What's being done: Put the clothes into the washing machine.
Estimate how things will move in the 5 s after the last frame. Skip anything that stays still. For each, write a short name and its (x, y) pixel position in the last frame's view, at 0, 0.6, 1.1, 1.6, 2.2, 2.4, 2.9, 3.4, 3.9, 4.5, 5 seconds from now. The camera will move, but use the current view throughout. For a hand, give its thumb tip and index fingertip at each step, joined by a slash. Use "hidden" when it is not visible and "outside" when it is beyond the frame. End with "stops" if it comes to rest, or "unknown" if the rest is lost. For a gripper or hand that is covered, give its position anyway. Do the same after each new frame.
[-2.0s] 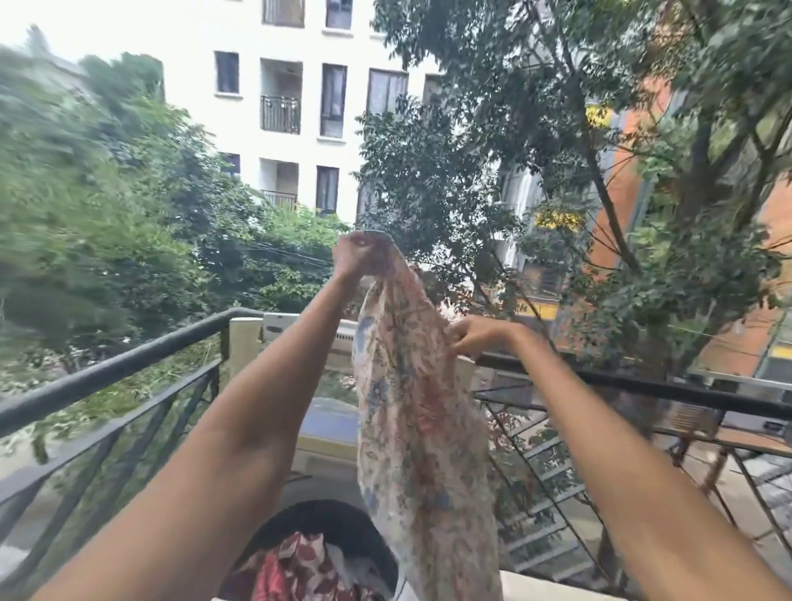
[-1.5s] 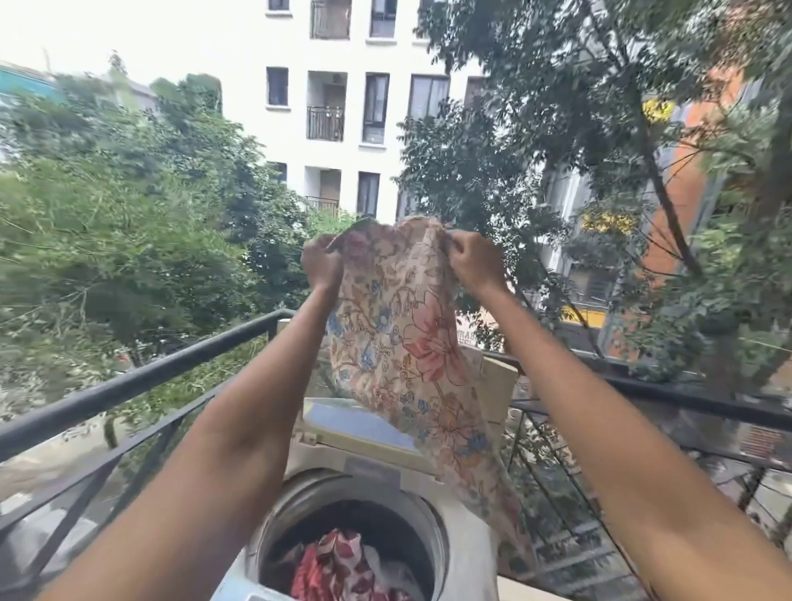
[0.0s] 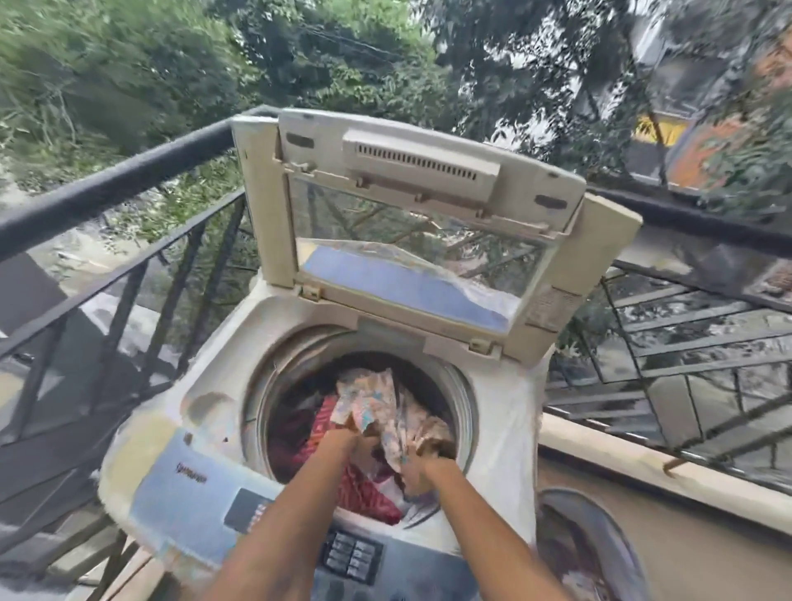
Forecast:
beige and brown leaf-patterned sheet: hidden outside (585, 592) (605, 566) outside outside outside outside (763, 506) (656, 349) (353, 419)
left hand: (374, 469)/(367, 449) (634, 503)/(629, 495) (535, 591)/(529, 590) (572, 560)/(566, 531) (705, 561)/(685, 546) (766, 538)/(753, 534) outside outside unknown
right hand: (412, 487)/(414, 468) (639, 498)/(632, 489) outside (628, 577)/(622, 567) (791, 559)/(772, 550) outside outside outside (760, 249)/outside outside outside/(453, 2)

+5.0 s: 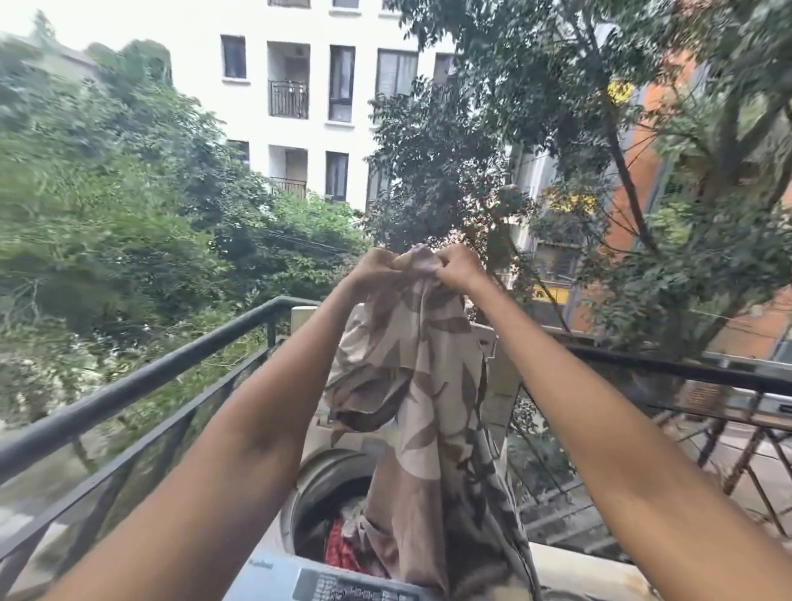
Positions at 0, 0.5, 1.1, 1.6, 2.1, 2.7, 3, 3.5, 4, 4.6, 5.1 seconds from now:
beige and brown leaf-patterned sheet: (423, 415) (404, 427) (406, 362) (402, 475) (387, 454) (404, 386) (393, 402) (376, 397) (380, 441) (362, 503) (376, 517)
left hand: (413, 280)/(405, 282) (376, 287)/(378, 295) (360, 308)/(352, 312) (397, 371)/(397, 365) (359, 340)/(365, 344) (378, 252)/(387, 264) (376, 266)/(375, 268) (343, 291)/(339, 294) (370, 371)/(372, 366) (323, 449)/(296, 431) (376, 527)/(348, 518)
right hand: (421, 271)/(431, 277) (433, 395)/(435, 393) (407, 196)/(407, 200) (401, 368)/(406, 364) (429, 446)/(435, 449) (378, 211)/(377, 205) (407, 361)/(411, 322) (400, 256)/(395, 240) (451, 358)/(450, 341) (390, 475)/(399, 492) (377, 527)/(399, 490)

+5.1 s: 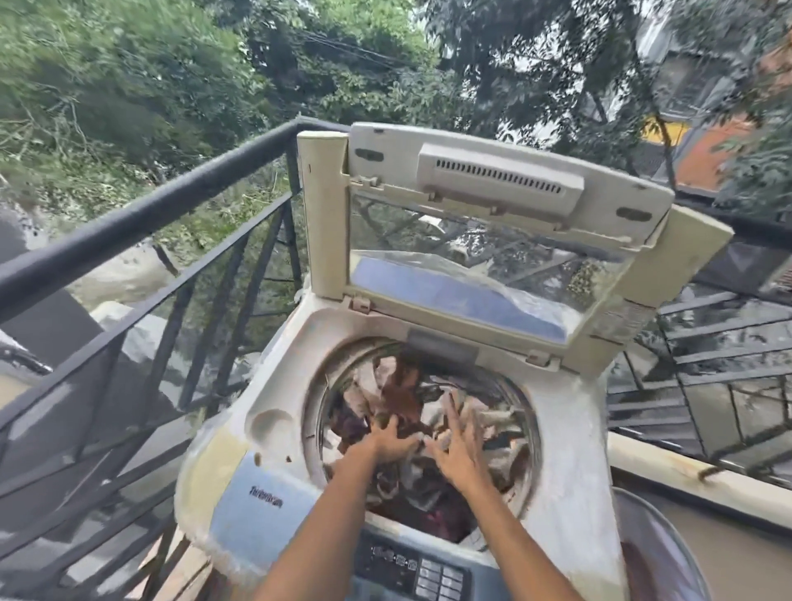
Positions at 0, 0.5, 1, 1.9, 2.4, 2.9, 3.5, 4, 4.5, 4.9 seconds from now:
beige and brown leaf-patterned sheet: (421, 421) (417, 437) (409, 419) stops
large terracotta cloth: hidden hidden outside (601, 593) (686, 582) outside outside outside outside outside
left hand: (420, 437)/(389, 414) (401, 467)/(385, 443) (599, 418)/(595, 416) (608, 595)/(602, 590) (699, 574)/(668, 551) outside outside outside outside outside
right hand: (422, 437)/(453, 397) (438, 491)/(442, 463) (619, 448)/(610, 430) outside (728, 561)/(718, 559) outside outside outside outside outside

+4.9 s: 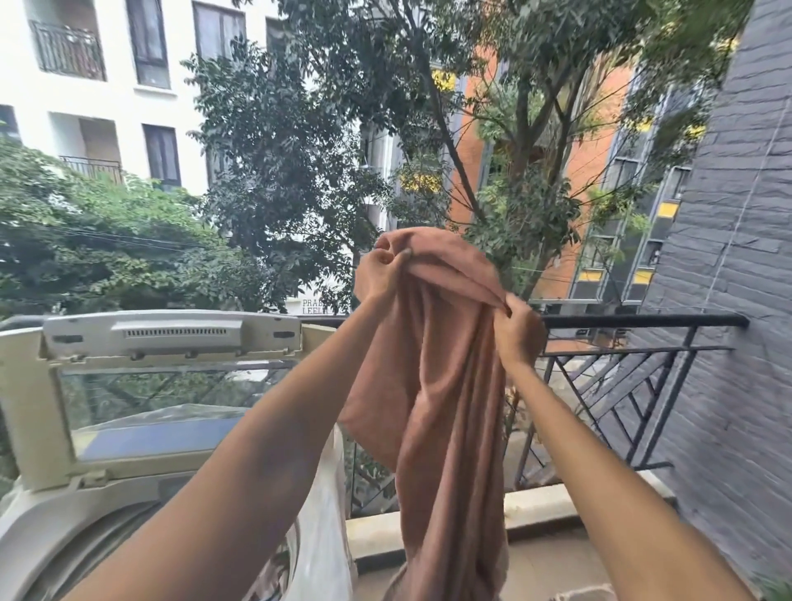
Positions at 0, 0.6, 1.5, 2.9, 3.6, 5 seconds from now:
large terracotta cloth: (439, 403) (437, 456) (413, 440) (384, 391) (238, 305) (122, 446)
left hand: (409, 249)/(402, 272) (405, 349)/(397, 348) (418, 250)/(413, 253) (355, 233)/(370, 228) (56, 88)/(62, 121) (112, 288)/(119, 287)
right hand: (501, 308)/(498, 308) (518, 368)/(515, 367) (422, 375)/(436, 393) (397, 344)/(400, 322) (269, 146)/(276, 156) (247, 428)/(267, 427)

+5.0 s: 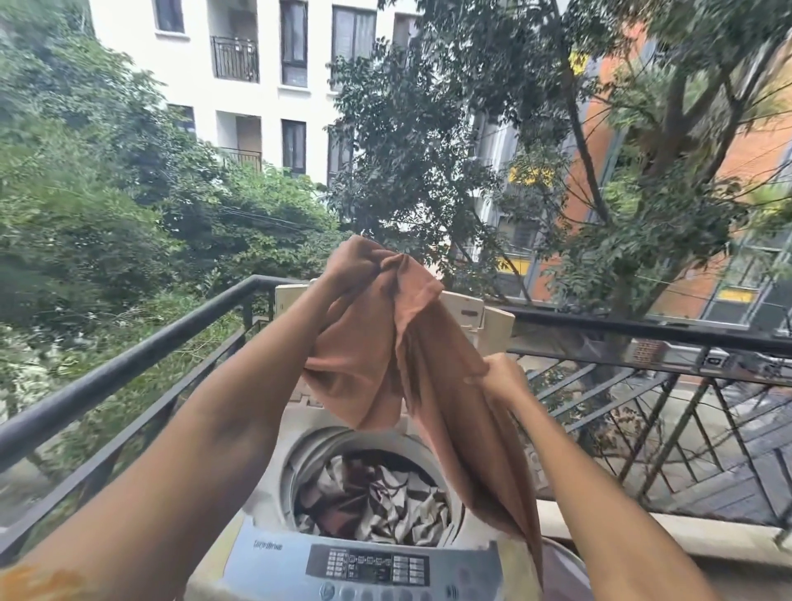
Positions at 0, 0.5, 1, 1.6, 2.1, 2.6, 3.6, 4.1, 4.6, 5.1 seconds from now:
large terracotta cloth: (427, 372) (431, 355) (420, 416) (414, 416) (424, 362) (406, 416) (390, 359) (380, 436) (368, 424) (376, 336)
left hand: (398, 262)/(401, 263) (357, 316)/(382, 295) (411, 284)/(408, 286) (390, 263)/(389, 260) (380, 258)/(381, 253) (405, 254)/(396, 259) (345, 238)/(336, 253) (394, 274)/(384, 282) (357, 259)/(360, 262) (338, 249)/(338, 260)
right hand: (462, 381)/(474, 384) (455, 196)/(446, 201) (433, 286)/(425, 268) (454, 366)/(453, 368) (448, 152)/(440, 168) (407, 253)/(406, 249) (403, 120)/(394, 118) (404, 268)/(401, 251) (398, 364)/(399, 370) (388, 130)/(380, 127)

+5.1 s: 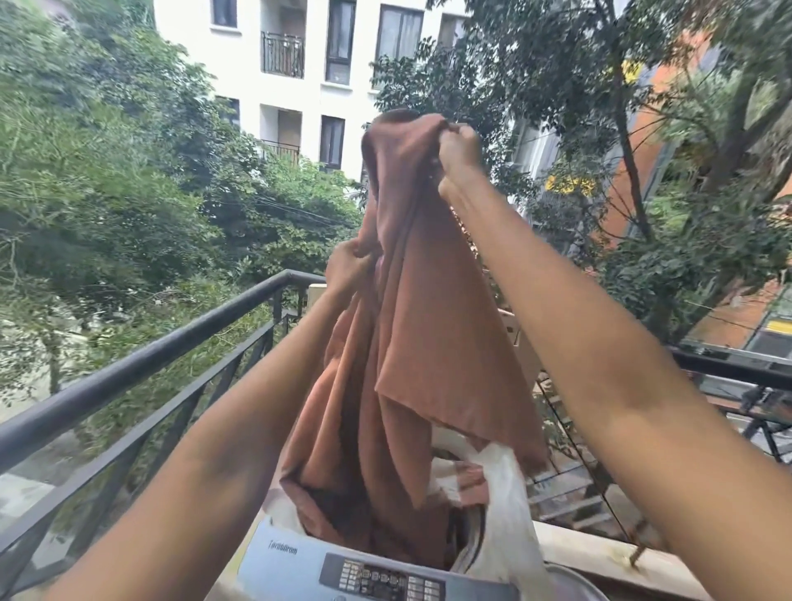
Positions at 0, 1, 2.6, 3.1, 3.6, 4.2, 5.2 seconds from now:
large terracotta cloth: (408, 347) (399, 461) (393, 535) (394, 530) (392, 537) (397, 499) hidden
left hand: (377, 254)/(376, 264) (390, 418)/(379, 423) (384, 525)/(358, 502) (383, 514)/(359, 481) (358, 536)/(342, 532) (530, 479)/(527, 473) outside
right hand: (441, 136)/(433, 132) (466, 380)/(464, 382) unknown

